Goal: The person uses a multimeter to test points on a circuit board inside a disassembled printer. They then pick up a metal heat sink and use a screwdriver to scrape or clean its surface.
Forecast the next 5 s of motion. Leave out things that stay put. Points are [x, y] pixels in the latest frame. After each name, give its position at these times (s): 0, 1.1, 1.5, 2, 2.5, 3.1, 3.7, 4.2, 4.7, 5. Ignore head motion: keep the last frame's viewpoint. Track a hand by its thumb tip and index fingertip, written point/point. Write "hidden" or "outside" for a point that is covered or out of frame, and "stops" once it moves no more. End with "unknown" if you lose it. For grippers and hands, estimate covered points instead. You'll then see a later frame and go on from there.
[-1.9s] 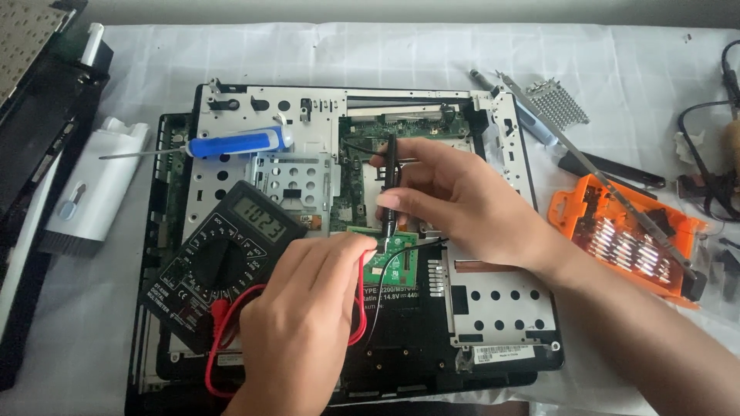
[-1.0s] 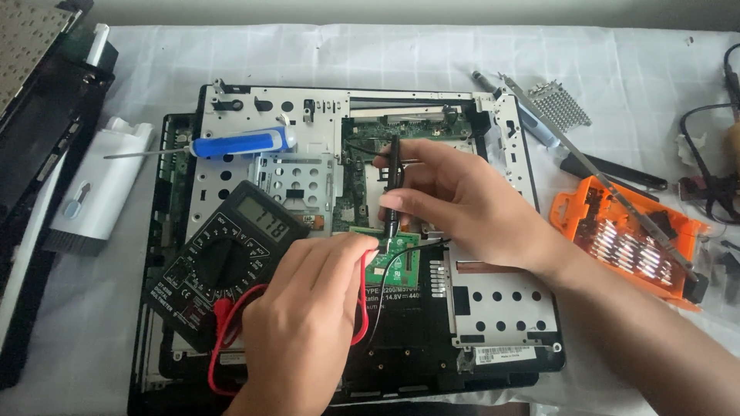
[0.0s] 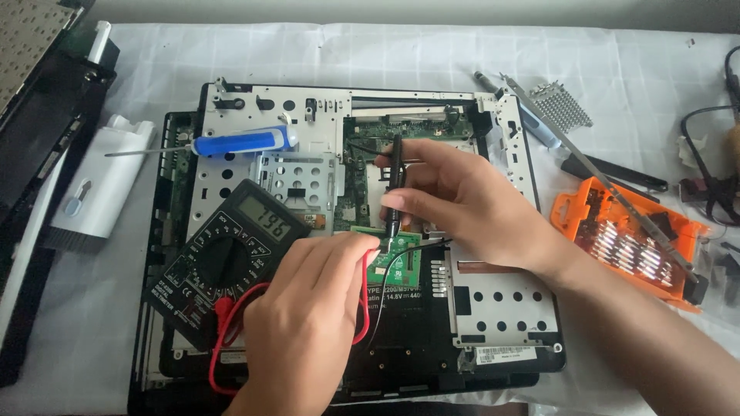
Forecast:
black multimeter probe: [395, 187] [394, 188] [395, 187] [373, 200] stops
right hand: [388, 199]/[373, 166] [388, 200]/[370, 166] [390, 199]/[370, 162] [383, 213]/[391, 147] [467, 126]/[455, 75] [461, 124]/[444, 82] [463, 117]/[460, 107] [458, 114]/[455, 110] stops

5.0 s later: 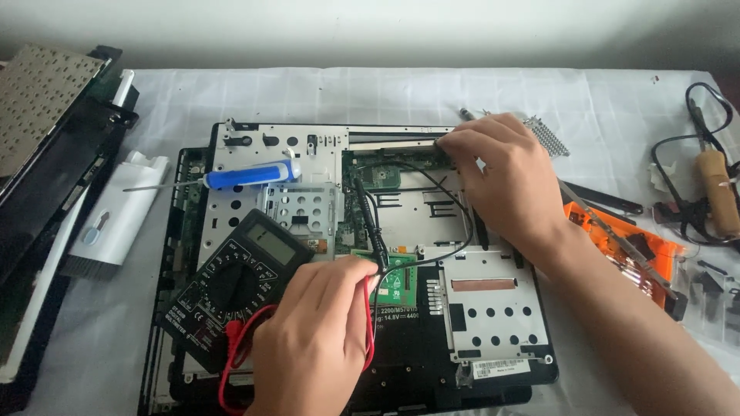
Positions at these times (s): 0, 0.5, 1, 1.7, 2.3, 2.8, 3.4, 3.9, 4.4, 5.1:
black multimeter probe: [372, 226] [372, 226] [372, 226] [372, 226] [372, 231] [408, 217] [436, 256] [453, 262] stops
right hand: [450, 146]/[444, 144] [447, 147]/[443, 144] [446, 149]/[441, 143] [443, 156]/[441, 141] [373, 252]/[388, 231] [404, 237]/[401, 224] [425, 272]/[451, 269] [431, 279]/[448, 270] [435, 287]/[441, 277] [434, 283]/[437, 279]

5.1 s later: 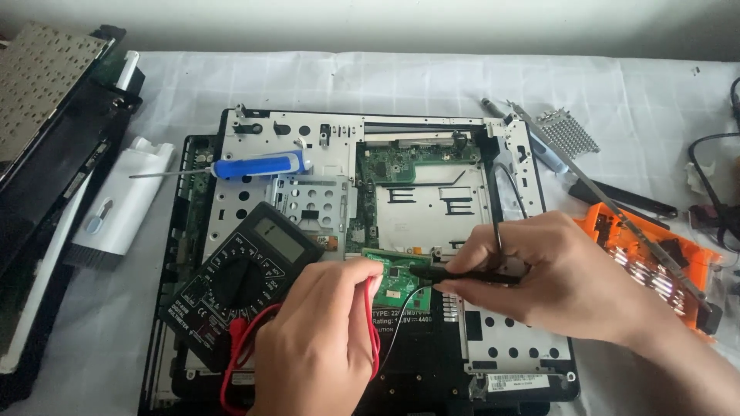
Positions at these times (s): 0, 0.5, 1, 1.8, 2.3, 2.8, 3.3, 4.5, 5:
red multimeter probe: [370, 282] [369, 283] [375, 288] [383, 290] [382, 290] [382, 290] [382, 290] [376, 280] [378, 280]
right hand: [446, 292]/[449, 287] [446, 293]/[449, 293] [445, 294]/[454, 298] [448, 296]/[458, 298] [445, 297]/[458, 299] [445, 298]/[455, 297] [444, 296]/[458, 299] [447, 294]/[466, 301] [446, 289]/[459, 291]

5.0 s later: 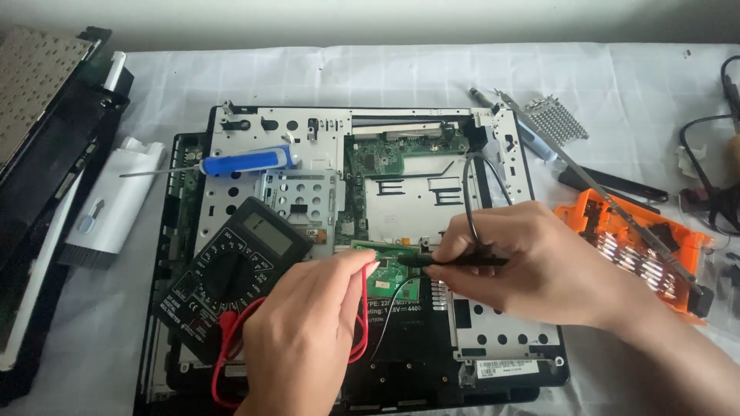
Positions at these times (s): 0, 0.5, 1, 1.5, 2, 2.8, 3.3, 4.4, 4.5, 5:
right hand: [433, 277]/[445, 279] [434, 276]/[441, 277] [432, 279]/[438, 280] [428, 274]/[437, 275] [432, 275]/[413, 250] [432, 280]/[413, 255] [431, 282]/[410, 256] [431, 279]/[411, 264] stops

